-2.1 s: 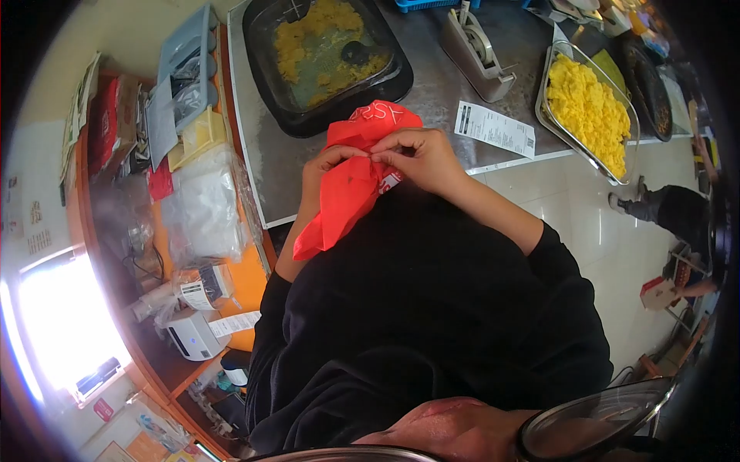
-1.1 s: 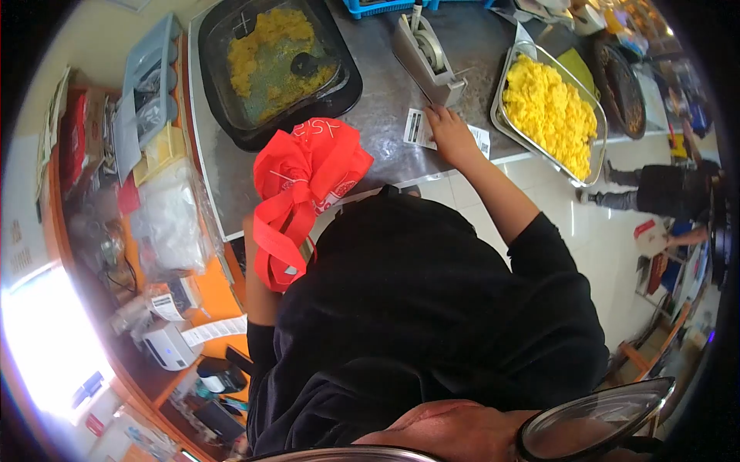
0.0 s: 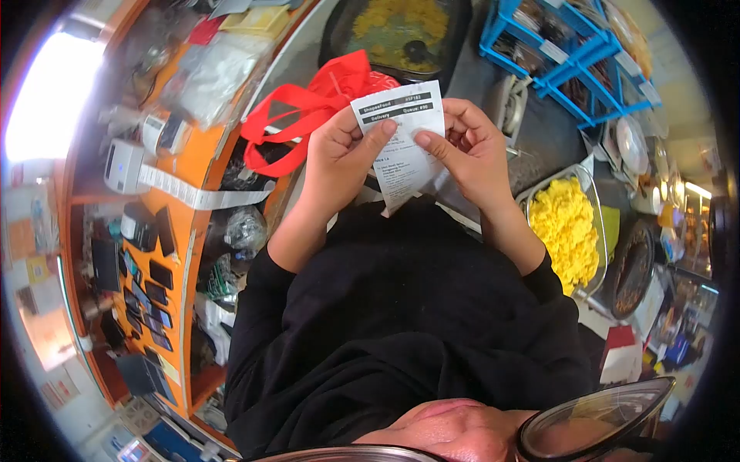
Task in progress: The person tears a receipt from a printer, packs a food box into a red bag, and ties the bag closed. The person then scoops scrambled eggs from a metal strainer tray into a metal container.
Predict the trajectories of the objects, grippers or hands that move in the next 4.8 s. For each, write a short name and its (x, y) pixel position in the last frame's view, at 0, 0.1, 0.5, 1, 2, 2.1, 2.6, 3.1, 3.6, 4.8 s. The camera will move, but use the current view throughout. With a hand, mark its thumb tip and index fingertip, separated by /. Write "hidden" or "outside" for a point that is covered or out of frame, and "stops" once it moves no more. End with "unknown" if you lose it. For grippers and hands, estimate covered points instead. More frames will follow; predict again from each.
white order receipt: (401, 139) (382, 136) (341, 139) (213, 226) (170, 227) (167, 227) (165, 223) (165, 218) (113, 219) (279, 149)
small white sticker label: hidden hidden hidden hidden hidden hidden (165, 216) (150, 210) (129, 201) (348, 105)
strip of printed labels: (202, 196) (202, 196) (202, 196) (202, 196) (154, 193) (151, 192) (156, 191) (157, 190) (180, 183) (180, 183)
left hand: (391, 124)/(393, 108) (356, 128)/(355, 108) (262, 156)/(262, 131) (236, 255)/(236, 194) (162, 207)/(165, 200) (162, 207)/(164, 199) (159, 213)/(163, 202) (160, 210)/(163, 198) (114, 221)/(97, 214) (299, 164)/(202, 96)
right hand: (421, 138)/(425, 111) (404, 137)/(406, 109) (367, 138)/(369, 116) (239, 224)/(232, 210) (173, 205)/(173, 196) (163, 202)/(160, 192) (159, 205)/(155, 201) (155, 204)/(155, 204) (134, 200)/(131, 188) (313, 134)/(373, 61)

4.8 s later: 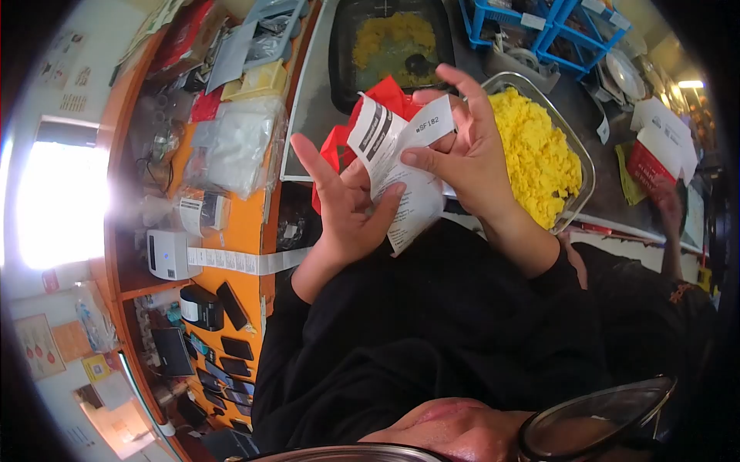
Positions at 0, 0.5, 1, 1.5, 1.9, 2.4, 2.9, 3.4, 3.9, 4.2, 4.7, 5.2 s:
red takeaway bag: (376, 110) (376, 110) (381, 120) (364, 108) (361, 107) (359, 109) (361, 107) (366, 112) (363, 93) (352, 100) (349, 98) (326, 96)
white order receipt: (395, 173) (509, 124) (463, 224) (467, 191) (469, 119) (481, 118) (421, 131) (413, 162) (341, 140) (313, 156) (327, 162) (313, 166)
small white sticker label: (430, 122) (555, 146) (540, 152) (520, 159) (500, 166) (524, 164) (481, 151) (431, 155) (383, 160) (356, 164) (365, 170) (348, 157)
left hand: (396, 188)/(281, 147) (326, 184)/(323, 131) (297, 177)/(312, 169) (321, 86)/(334, 96) (320, 42)/(390, 29) (298, 62)/(364, 56) (354, 153)/(365, 124) (340, 171)/(353, 155) (330, 115)/(336, 101) (273, 92)/(266, 76) (319, 142)/(306, 138) (284, 173)/(280, 164)
right hand: (410, 155)/(434, 81) (521, 143)/(532, 115) (504, 230)/(496, 212) (516, 201)/(534, 191) (457, 145)/(493, 113) (485, 137)/(520, 106) (442, 134)/(461, 107) (424, 165)/(446, 161) (372, 166)/(361, 159) (351, 161)/(333, 153) (369, 158)/(353, 154) (350, 160)/(351, 145)

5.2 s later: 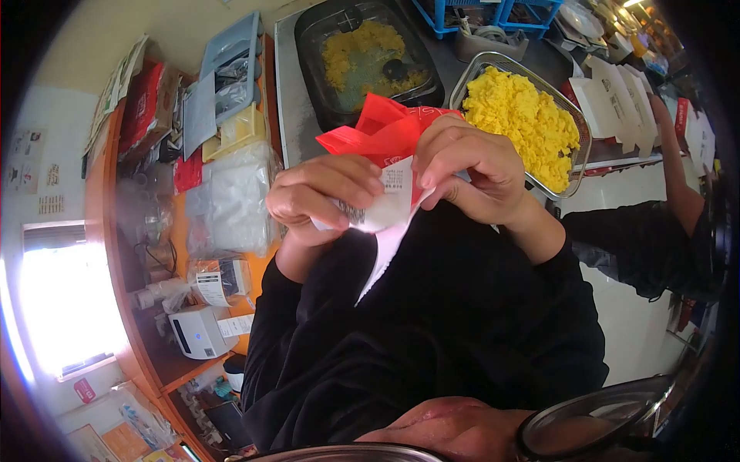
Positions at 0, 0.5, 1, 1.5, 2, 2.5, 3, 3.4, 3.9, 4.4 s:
red takeaway bag: (384, 131) (385, 121) (390, 112) (399, 107) (409, 109) (419, 102) (415, 98) (412, 101) (418, 92) (416, 103)
white order receipt: (387, 214) (382, 217) (376, 209) (381, 212) (381, 216) (370, 210) (369, 204) (362, 205) (353, 172) (347, 139)
small white sticker label: (425, 194) (414, 182) (407, 155) (399, 156) (413, 162) (402, 147) (391, 156) hidden hidden hidden
left hand: (354, 230)/(341, 221) (360, 227)/(340, 214) (372, 220)/(340, 209) (374, 214)/(337, 202) (362, 221)/(341, 207) (350, 213)/(335, 188) (371, 230)/(344, 196) (379, 214)/(346, 192) (282, 144)/(305, 113) (338, 128)/(274, 101)
right hand: (426, 195)/(429, 180) (416, 181)/(421, 165) (413, 171)/(426, 139) (411, 176)/(405, 147) (412, 171)/(412, 137) (408, 150)/(416, 121) (406, 189)/(400, 150) (400, 192)/(397, 166) (397, 170)/(393, 154) (401, 160)/(399, 147)

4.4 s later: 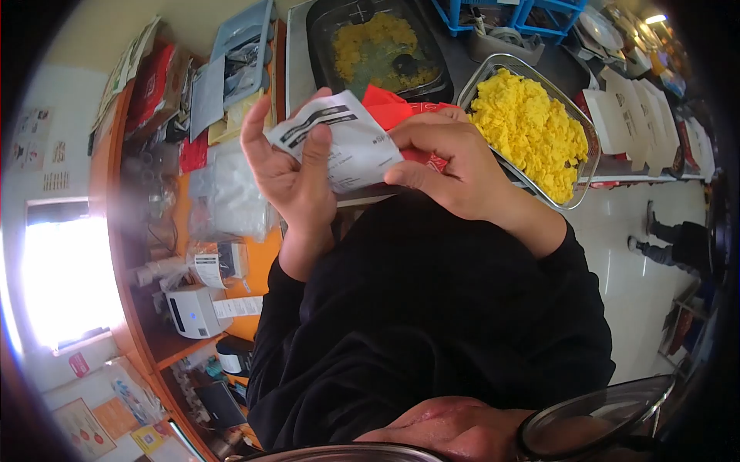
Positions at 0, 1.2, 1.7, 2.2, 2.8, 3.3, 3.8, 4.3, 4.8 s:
red takeaway bag: (399, 115) hidden (414, 129) (350, 143) (163, 209) (163, 226) stops
white order receipt: (339, 141) hidden (356, 165) (332, 200) (124, 216) hidden hidden hidden hidden

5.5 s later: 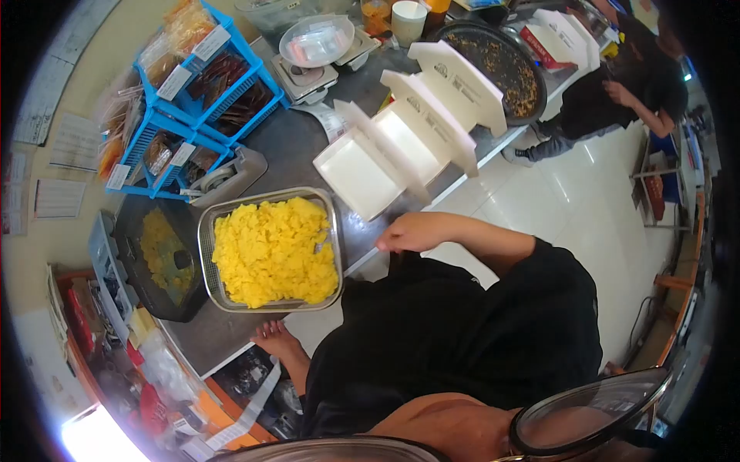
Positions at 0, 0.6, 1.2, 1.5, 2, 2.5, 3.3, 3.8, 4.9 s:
small square steel container: hidden hidden outside outside outside outside outside (456, 295) (313, 371)
left hand: (249, 339)/(261, 324) (347, 340)/(352, 342) (430, 270)/(434, 276) (435, 260)/(440, 267) (432, 253)/(436, 262) (431, 253)/(433, 262) (462, 300)/(459, 305) (413, 341)/(419, 330) (310, 423)/(310, 421)
right hand: (381, 248)/(383, 246) outside outside outside outside outside outside (485, 228)/(484, 240) (437, 127)/(431, 132)

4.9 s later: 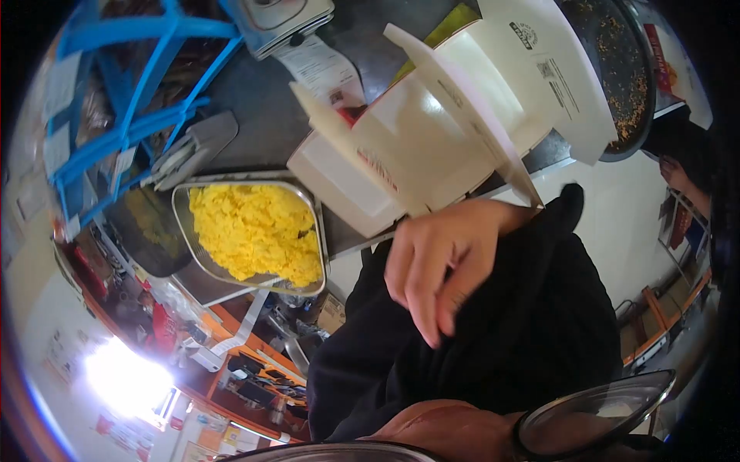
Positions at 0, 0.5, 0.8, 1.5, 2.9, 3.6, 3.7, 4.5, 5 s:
small square steel container: (296, 346) (280, 352) (263, 343) (231, 341) (187, 294) (190, 277) (181, 279) stops
dark translucent hinged tray cover: (148, 229) (148, 229) (148, 229) (148, 229) (81, 264) hidden hidden (56, 194) (56, 194)
left hand: (293, 379)/(294, 373) (282, 375)/(283, 370) (271, 367)/(272, 362) (242, 366)/(238, 360) (188, 326)/(184, 319) (188, 309)/(192, 307) (175, 309)/(178, 308) (137, 223)/(137, 221) (132, 245)/(133, 244)
right hand: (461, 340)/(446, 346) (534, 300)/(496, 323) (524, 372)/(442, 400) (306, 445)/(303, 439) (100, 306)/(94, 295) (145, 398)/(143, 393) (137, 389)/(136, 384) (128, 216)/(128, 216) (116, 188)/(118, 188)

